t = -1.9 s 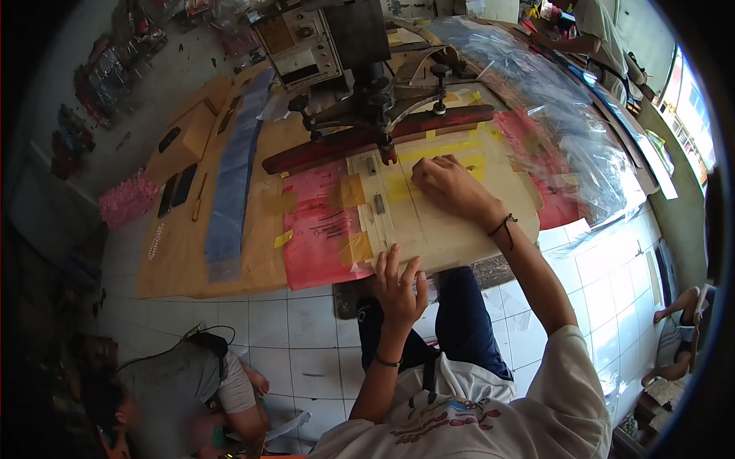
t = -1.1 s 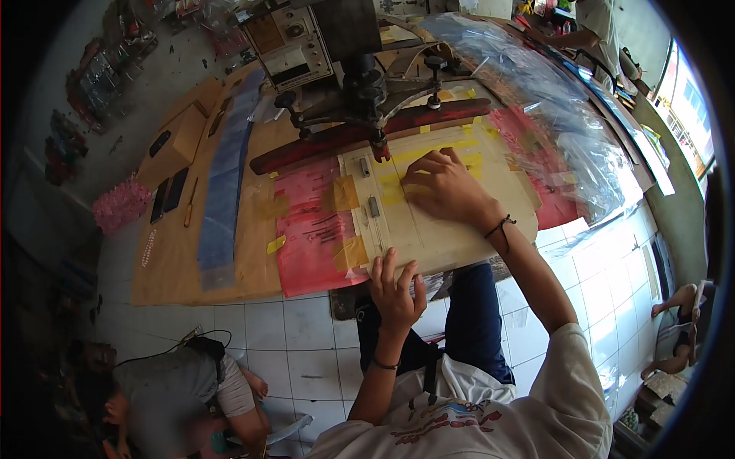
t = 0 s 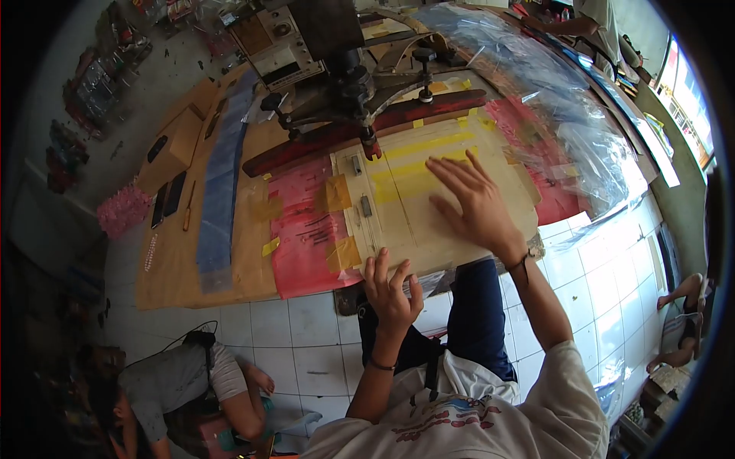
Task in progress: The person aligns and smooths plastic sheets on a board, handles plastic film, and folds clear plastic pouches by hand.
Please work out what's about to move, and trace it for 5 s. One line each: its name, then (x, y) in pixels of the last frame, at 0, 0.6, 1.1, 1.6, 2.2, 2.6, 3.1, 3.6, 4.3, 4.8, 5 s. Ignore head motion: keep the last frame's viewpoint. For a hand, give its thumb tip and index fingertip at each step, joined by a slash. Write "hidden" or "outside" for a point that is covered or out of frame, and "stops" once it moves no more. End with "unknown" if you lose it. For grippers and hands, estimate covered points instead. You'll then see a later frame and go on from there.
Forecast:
right hand: (431, 202)/(431, 162) (404, 196)/(391, 173) (401, 198)/(392, 170) (395, 190)/(387, 164) (402, 189)/(392, 175) (404, 195)/(395, 180) (411, 202)/(403, 183) stops

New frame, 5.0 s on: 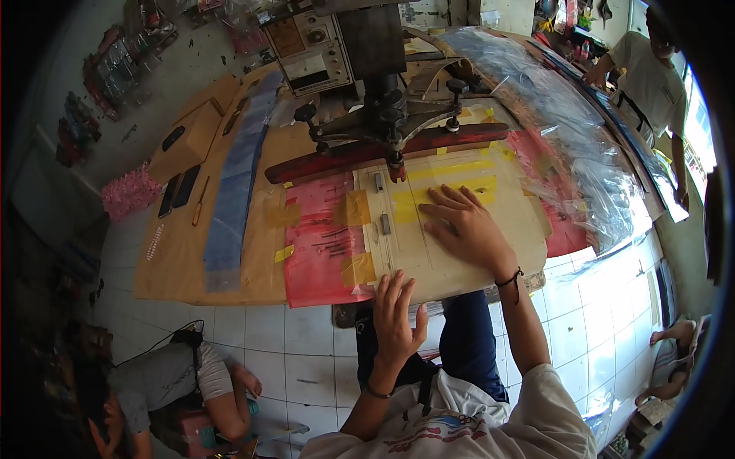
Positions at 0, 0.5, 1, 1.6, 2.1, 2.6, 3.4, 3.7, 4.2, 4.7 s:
left hand: (422, 305)/(411, 279) (422, 305)/(410, 279) (414, 313)/(392, 287) (419, 312)/(397, 283) (421, 307)/(407, 279) stops

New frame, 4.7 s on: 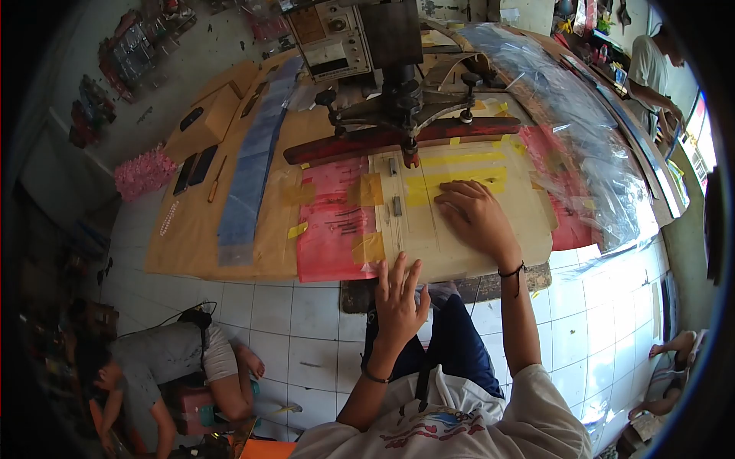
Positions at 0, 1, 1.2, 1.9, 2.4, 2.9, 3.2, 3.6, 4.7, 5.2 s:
clear plastic sheet: (443, 246) (447, 250) (439, 263) (428, 290) (434, 295) (431, 292) (427, 292) (419, 289) (334, 292) (288, 338)
left hand: (426, 289)/(416, 261) (427, 287)/(416, 261) (436, 298)/(415, 277) (449, 327)/(449, 322) (426, 304)/(432, 301) (332, 283)/(346, 275) (426, 283)/(454, 307) (388, 280)/(393, 276) (285, 291)/(285, 284) (204, 370)/(188, 361)
right hand: (446, 207)/(443, 199) (418, 217)/(409, 192) (425, 209)/(419, 183) (446, 287)/(446, 252) (444, 280)/(443, 234) (445, 276)/(445, 235) stops

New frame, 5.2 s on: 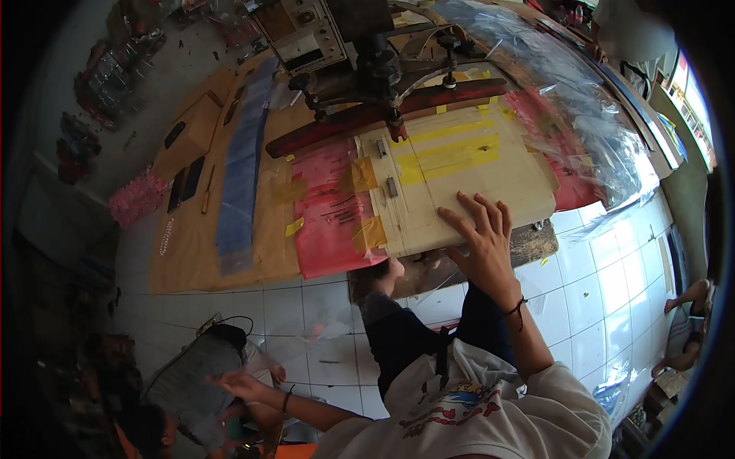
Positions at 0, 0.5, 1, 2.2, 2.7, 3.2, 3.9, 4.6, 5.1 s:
clear plastic sheet: (301, 339) (379, 308) (524, 431) (410, 215) (403, 222) (413, 227) (414, 231) (421, 212) (419, 203)
left hand: (223, 383)/(206, 377) (352, 244)/(332, 205) (413, 264)/(400, 197) (428, 220)/(412, 188) (419, 216)/(407, 189) (417, 214)/(406, 187) (411, 213)/(404, 188) (420, 218)/(407, 191) (417, 217)/(406, 191)
right hand: (453, 248)/(443, 211) (444, 317)/(444, 301) (449, 333)/(445, 312) (423, 172)/(417, 148) (405, 161)/(400, 138) (405, 159)/(399, 136) (438, 190)/(431, 169) (445, 197)/(437, 179) (450, 190)/(447, 184)

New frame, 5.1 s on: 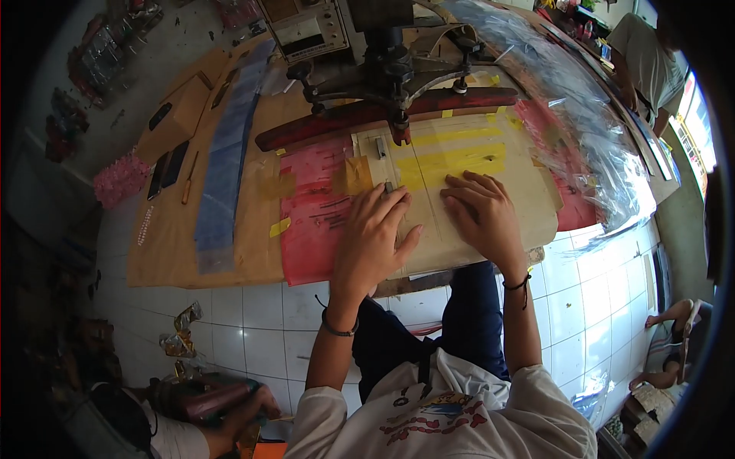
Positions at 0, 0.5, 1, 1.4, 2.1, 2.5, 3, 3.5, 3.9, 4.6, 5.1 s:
left hand: (416, 228)/(405, 198) (386, 211)/(389, 183) (401, 218)/(395, 192) (401, 218)/(395, 194) (401, 218)/(396, 195) (400, 217)/(394, 194) (400, 218)/(396, 194) (411, 226)/(403, 200) (411, 228)/(404, 198) (416, 233)/(408, 213) (415, 233)/(410, 215)
right hand: (453, 202)/(450, 194) (453, 198)/(450, 190) (453, 206)/(450, 196) (453, 204)/(450, 197) (453, 204)/(450, 197) (453, 205)/(450, 198) (453, 203)/(450, 197) (446, 205)/(444, 188) (414, 194)/(403, 165) (422, 182)/(419, 154) (420, 177)/(424, 165)

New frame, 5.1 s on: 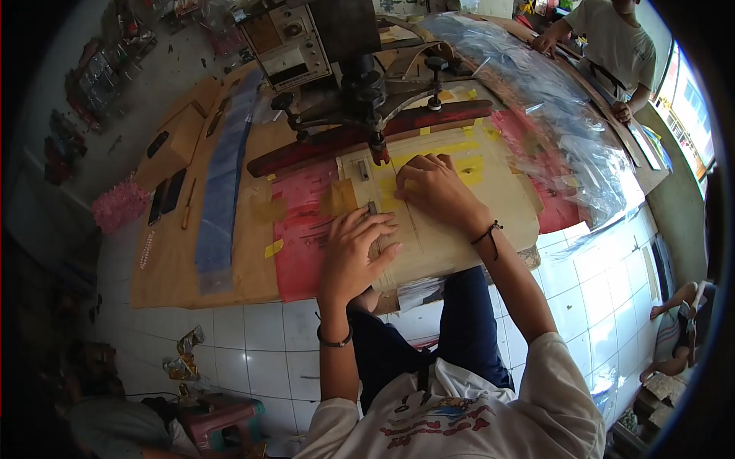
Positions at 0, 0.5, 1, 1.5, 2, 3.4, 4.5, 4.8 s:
left hand: (397, 247)/(392, 231) (398, 246)/(391, 233) (394, 242)/(387, 204) (391, 240)/(382, 205) (395, 234)/(384, 202) (398, 243)/(384, 214) (403, 246)/(386, 220) (402, 245)/(387, 220)
right hand: (400, 194)/(403, 183) (413, 195)/(407, 180) (418, 201)/(420, 182) (394, 209)/(390, 183) (421, 241)/(421, 206) (404, 199)/(392, 179) (418, 216)/(408, 197) (417, 216)/(409, 196)

